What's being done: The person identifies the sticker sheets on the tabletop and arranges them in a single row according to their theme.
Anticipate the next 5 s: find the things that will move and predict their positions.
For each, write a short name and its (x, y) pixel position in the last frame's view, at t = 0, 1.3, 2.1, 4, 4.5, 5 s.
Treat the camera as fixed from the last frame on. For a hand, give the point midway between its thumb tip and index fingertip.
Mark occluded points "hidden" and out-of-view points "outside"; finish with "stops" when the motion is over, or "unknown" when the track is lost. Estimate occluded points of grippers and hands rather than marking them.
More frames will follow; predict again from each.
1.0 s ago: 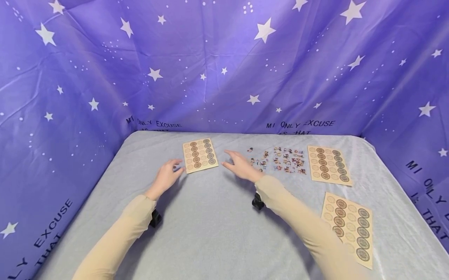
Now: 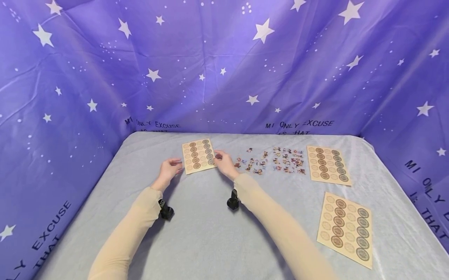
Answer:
tan sheet of round stickers: (199, 156) (194, 159) (177, 169) (149, 190) stops
left hand: (185, 163) (181, 165) (161, 175) unknown
right hand: (216, 154) (212, 168) (195, 180) (163, 203) stops

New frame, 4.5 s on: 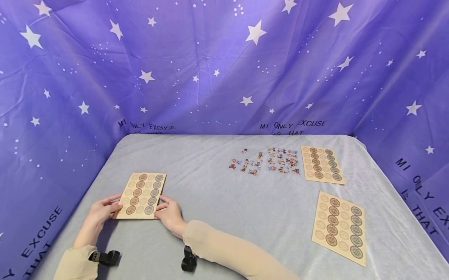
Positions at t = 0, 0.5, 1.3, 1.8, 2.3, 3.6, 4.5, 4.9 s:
right hand: (158, 206) (158, 207) (169, 207) (184, 198) (203, 192) (270, 187) (314, 192) (339, 193)

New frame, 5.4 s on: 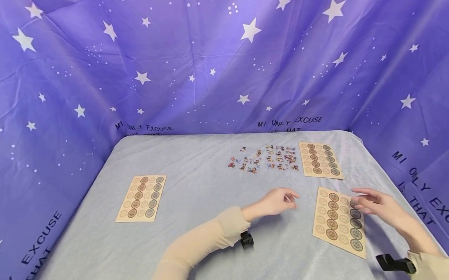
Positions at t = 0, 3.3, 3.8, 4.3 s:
tan sheet of round stickers: (339, 220) (331, 215) (320, 208) (306, 202)
left hand: (302, 203) (314, 203) (304, 198) (290, 193)

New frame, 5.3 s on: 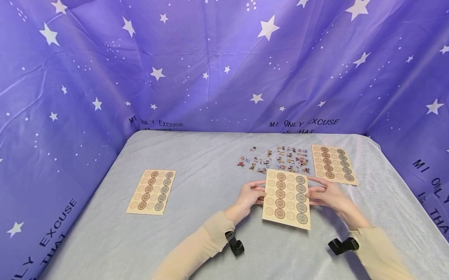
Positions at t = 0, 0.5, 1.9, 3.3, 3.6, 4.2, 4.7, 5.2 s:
tan sheet of round stickers: (286, 198) (273, 196) (229, 192) (197, 192) (192, 192) stops
left hand: (270, 190) (257, 187) (215, 186) (182, 186) (179, 186) stops
right hand: (309, 185) (297, 185) (253, 183) (220, 183) (216, 184) (212, 185) stops

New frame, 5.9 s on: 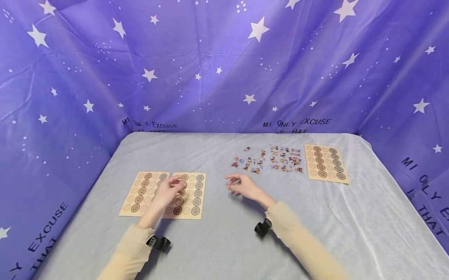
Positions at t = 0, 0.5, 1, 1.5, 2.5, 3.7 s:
left hand: (186, 181) (208, 179) (229, 175) (253, 174) (291, 180) (315, 177)
right hand: (229, 184) (252, 179) (279, 176) (301, 174) (325, 168) (341, 152)

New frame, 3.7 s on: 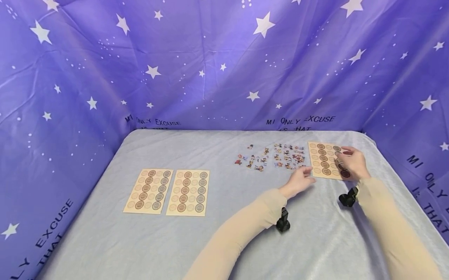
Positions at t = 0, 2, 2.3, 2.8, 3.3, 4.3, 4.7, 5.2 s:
tan sheet of round stickers: (330, 161) (330, 163) (325, 164) (322, 162) (309, 161) (284, 163) (274, 167) (259, 174)
left hand: (319, 174) (313, 171) (313, 172) (309, 170) (295, 170) (268, 175) (256, 178) (242, 185)

